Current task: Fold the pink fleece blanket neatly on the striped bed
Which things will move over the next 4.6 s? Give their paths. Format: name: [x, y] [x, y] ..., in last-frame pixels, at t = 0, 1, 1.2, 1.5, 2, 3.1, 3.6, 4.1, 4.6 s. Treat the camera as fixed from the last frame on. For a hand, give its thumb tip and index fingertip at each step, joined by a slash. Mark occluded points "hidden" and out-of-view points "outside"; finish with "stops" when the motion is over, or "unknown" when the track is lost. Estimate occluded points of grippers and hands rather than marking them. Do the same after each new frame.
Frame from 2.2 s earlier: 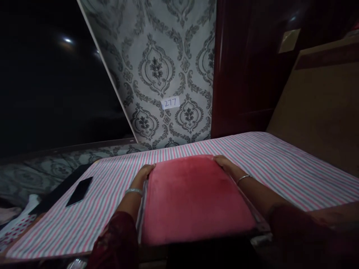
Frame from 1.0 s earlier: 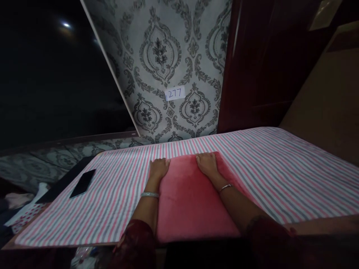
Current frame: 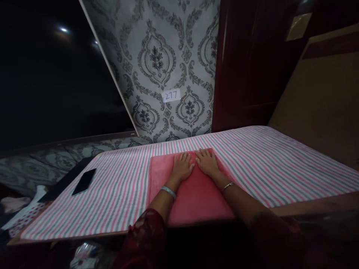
pink fleece blanket: [187, 184] [187, 184] [187, 184] [187, 184] [187, 184] [189, 183] [189, 185] [190, 138] [193, 185]
left hand: [194, 163]/[190, 155] [176, 163]/[172, 155] [176, 164]/[172, 156] [177, 163]/[173, 156] [197, 161]/[194, 152] [159, 165]/[159, 168] [158, 161]/[158, 161] unknown
right hand: [197, 158]/[196, 151] [180, 163]/[178, 155] [189, 160]/[189, 152] [210, 155]/[211, 149] [202, 157]/[199, 150] unknown

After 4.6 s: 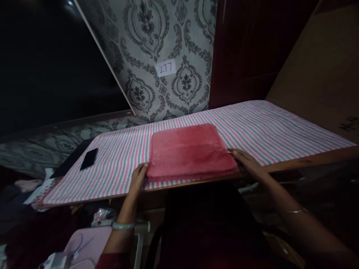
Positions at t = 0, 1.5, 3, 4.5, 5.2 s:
left hand: [149, 164]/[150, 167] [165, 162]/[158, 153] [157, 141]/[151, 137] [159, 179]/[156, 165] [152, 181]/[156, 165]
right hand: [231, 152]/[226, 149] [197, 158]/[192, 149] [191, 137]/[191, 130] [223, 175]/[222, 157] [231, 174]/[222, 157]

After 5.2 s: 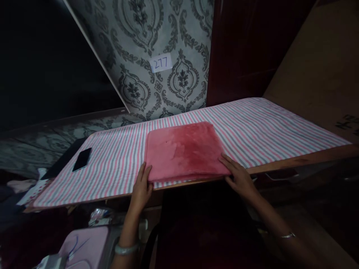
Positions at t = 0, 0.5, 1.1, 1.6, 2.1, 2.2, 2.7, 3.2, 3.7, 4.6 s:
pink fleece blanket: [183, 151] [182, 150] [180, 151] [173, 122] [179, 149] stops
left hand: [147, 183]/[151, 166] [144, 182]/[148, 169] [142, 178]/[147, 168] [115, 115]/[115, 107] [150, 125]/[150, 128] [151, 128]/[150, 130] [181, 122]/[179, 117] [175, 128]/[170, 125] [162, 125]/[160, 122] [171, 129]/[168, 125]
right hand: [226, 174]/[218, 157] [227, 170]/[219, 154] [226, 166]/[217, 154] [232, 93]/[231, 93] unknown

